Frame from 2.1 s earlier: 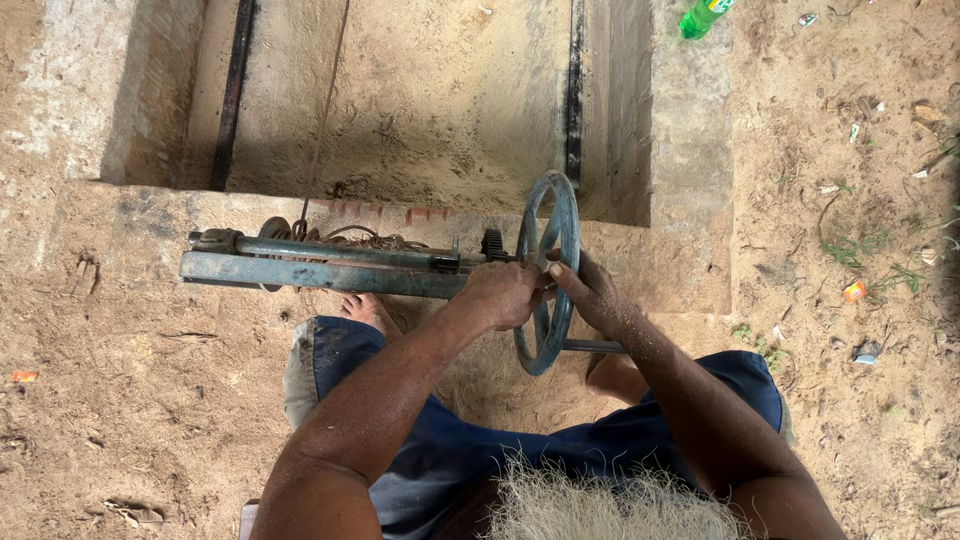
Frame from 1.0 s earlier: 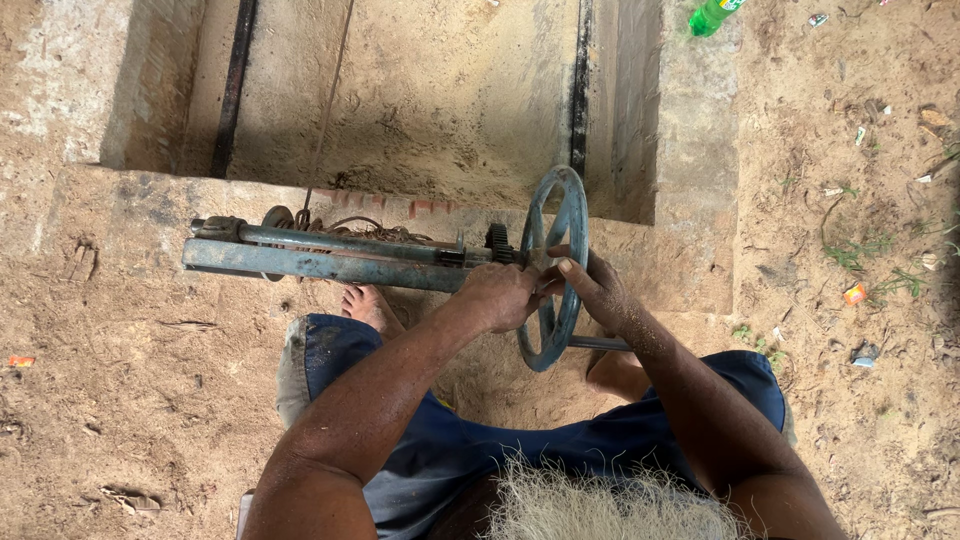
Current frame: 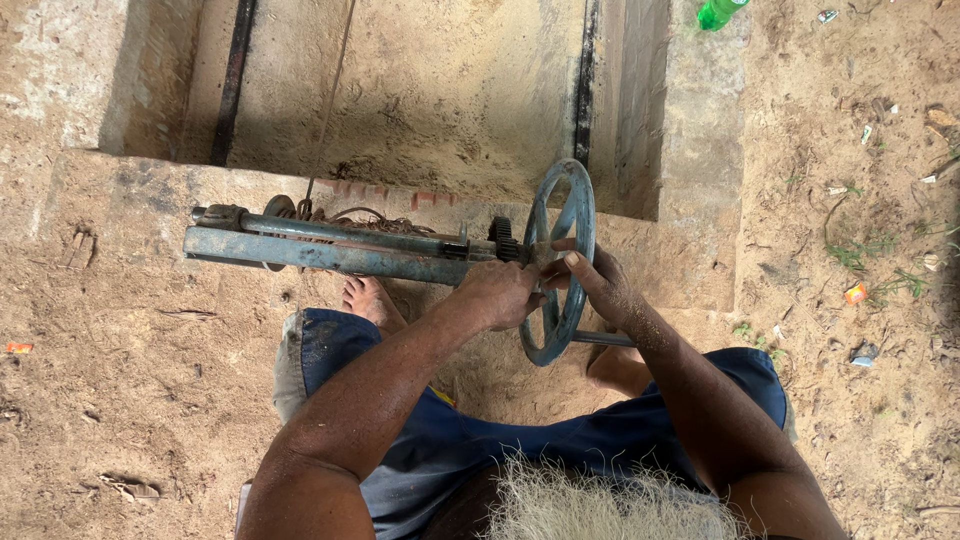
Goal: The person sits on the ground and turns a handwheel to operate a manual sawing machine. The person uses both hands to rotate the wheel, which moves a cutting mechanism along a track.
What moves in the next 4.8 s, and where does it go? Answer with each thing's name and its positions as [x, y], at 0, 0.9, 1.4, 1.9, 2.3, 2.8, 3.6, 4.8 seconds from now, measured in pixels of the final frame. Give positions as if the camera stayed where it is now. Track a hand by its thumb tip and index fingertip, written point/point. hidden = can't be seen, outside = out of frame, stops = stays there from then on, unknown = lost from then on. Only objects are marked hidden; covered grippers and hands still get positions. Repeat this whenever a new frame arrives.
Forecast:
left hand: [545, 304]/[525, 284] [541, 309]/[524, 287] [539, 315]/[524, 288] [541, 317]/[532, 283] [540, 318]/[528, 284] [541, 319]/[529, 284] [539, 323]/[531, 282] [542, 328]/[527, 300]

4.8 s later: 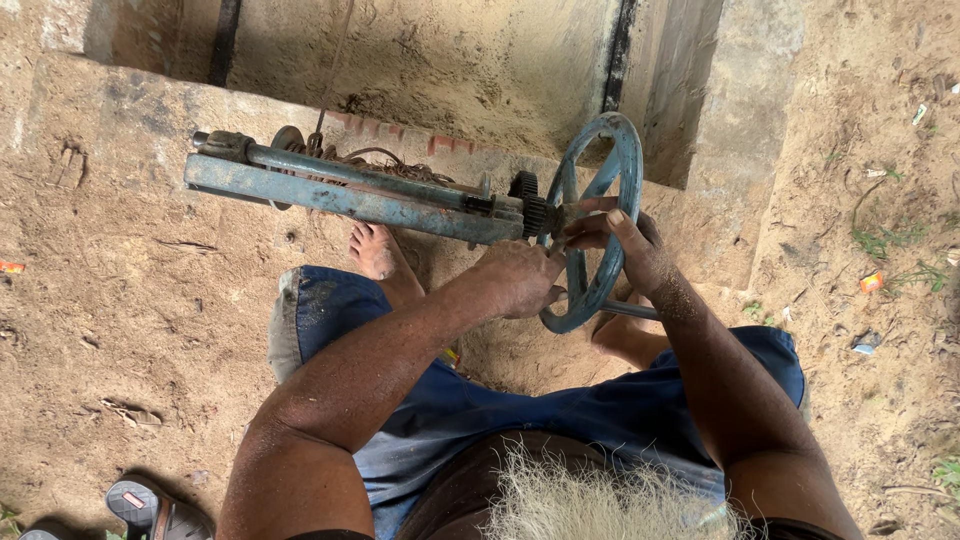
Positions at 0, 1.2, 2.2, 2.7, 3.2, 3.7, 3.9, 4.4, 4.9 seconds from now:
blue metal handwheel: [591, 222] [567, 224] [538, 227] [541, 237] [530, 233] [501, 221] [501, 207] [508, 178] [519, 176]
left hand: [562, 298]/[547, 267] [569, 152]/[550, 154] [574, 257]/[556, 186] [524, 199]/[509, 225] [526, 110]/[523, 143] [536, 101]/[510, 113] [542, 98]/[516, 111] [553, 90]/[526, 98] [552, 132]/[531, 115]
right hand: [616, 208]/[584, 204] [551, 305]/[541, 293] [613, 158]/[571, 161] [569, 198]/[532, 209] [539, 254]/[515, 232] [506, 254]/[497, 236] [510, 217]/[509, 219] [535, 172]/[519, 166] [575, 118]/[559, 111]

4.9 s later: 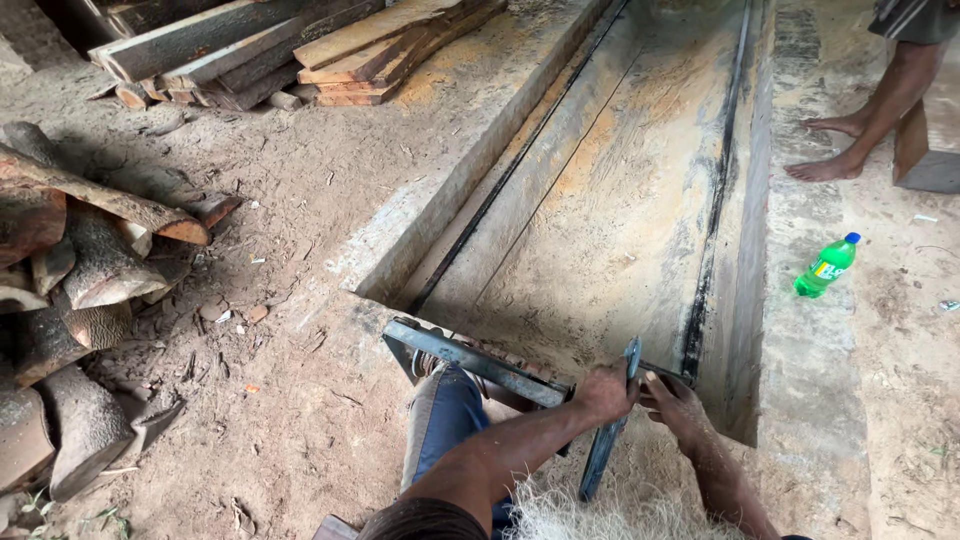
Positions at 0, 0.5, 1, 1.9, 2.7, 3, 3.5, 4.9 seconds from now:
blue metal handwheel: [612, 417] [619, 410] [625, 419] [608, 436] [608, 435] [632, 433] [633, 421] [604, 416]
left hand: [634, 383]/[621, 373] [634, 406]/[620, 371] [623, 405]/[613, 388] [638, 367]/[625, 373] [625, 400]/[612, 382] [642, 428]/[629, 394] [635, 474]/[619, 428] [620, 381]/[602, 377]
right hand: [652, 375]/[649, 378] [636, 372]/[632, 373] [630, 383]/[627, 391] [601, 424]/[604, 425] [652, 399]/[656, 393] [661, 395]/[661, 400] [633, 407]/[650, 408] [629, 425]/[623, 418]

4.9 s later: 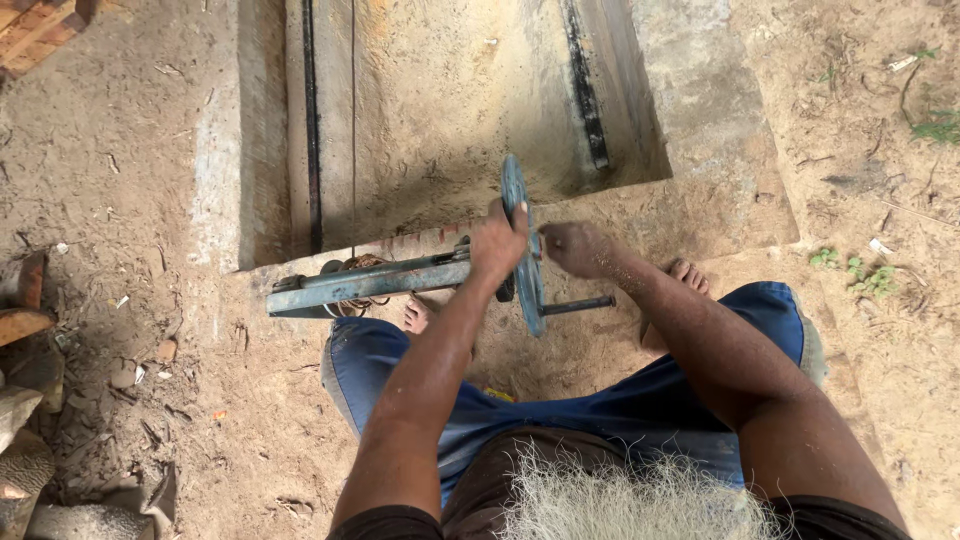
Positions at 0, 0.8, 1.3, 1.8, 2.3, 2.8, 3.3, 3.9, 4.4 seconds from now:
blue metal handwheel: [522, 246] [533, 239] [531, 243] [530, 237] [530, 238] [533, 233] [533, 232] [533, 232] [543, 224]
left hand: [519, 205]/[503, 208] [558, 312]/[540, 297] [499, 238]/[497, 238] [521, 166]/[524, 188] [543, 271]/[526, 255] [555, 317]/[544, 308] [506, 161]/[501, 160] [533, 176]/[517, 179] [556, 253]/[527, 230]
right hand: [546, 242]/[541, 235] [527, 225]/[530, 227] [532, 289]/[536, 286] [553, 257]/[545, 255] [538, 209]/[536, 206] [525, 239]/[534, 208] [524, 255]/[528, 222] [560, 217]/[554, 209] [544, 189]/[552, 192]

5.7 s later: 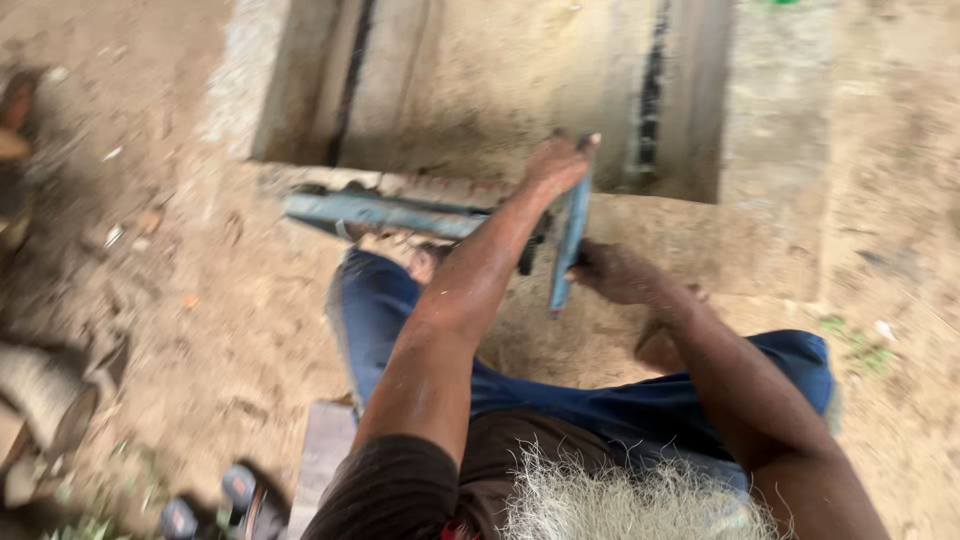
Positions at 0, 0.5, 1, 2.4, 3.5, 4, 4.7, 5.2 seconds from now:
left hand: [589, 139]/[573, 170] [573, 167]/[553, 171] [568, 240]/[553, 233] [588, 154]/[568, 169] [568, 317]/[557, 301] [536, 184]/[526, 180] [578, 182]/[563, 181] [575, 270]/[553, 237]
right hand: [563, 273]/[568, 262] [562, 285]/[560, 257] [588, 212]/[594, 204] [550, 305]/[563, 296] [569, 223]/[567, 216] [557, 238]/[560, 238] [576, 261]/[573, 259] [581, 208]/[585, 192]

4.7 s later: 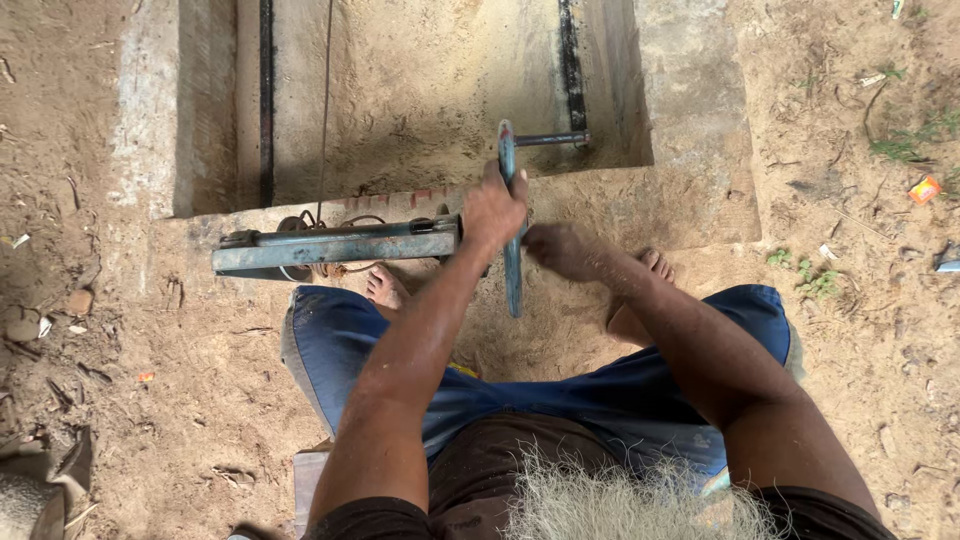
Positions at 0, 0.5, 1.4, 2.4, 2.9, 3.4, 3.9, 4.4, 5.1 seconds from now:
left hand: [516, 175]/[501, 175] [526, 264]/[499, 234] [528, 302]/[511, 276] [516, 166]/[495, 166] [520, 230]/[499, 208] [532, 275]/[506, 248] [527, 280]/[506, 257] [499, 133]/[493, 154] [522, 184]/[493, 168]
right hand: [527, 253]/[525, 251] [521, 201]/[524, 183] [502, 253]/[514, 250] [524, 298]/[545, 295] [537, 186]/[538, 189] [500, 202]/[510, 200] [501, 221]/[512, 213] [496, 246]/[508, 224] [532, 230]/[533, 229]

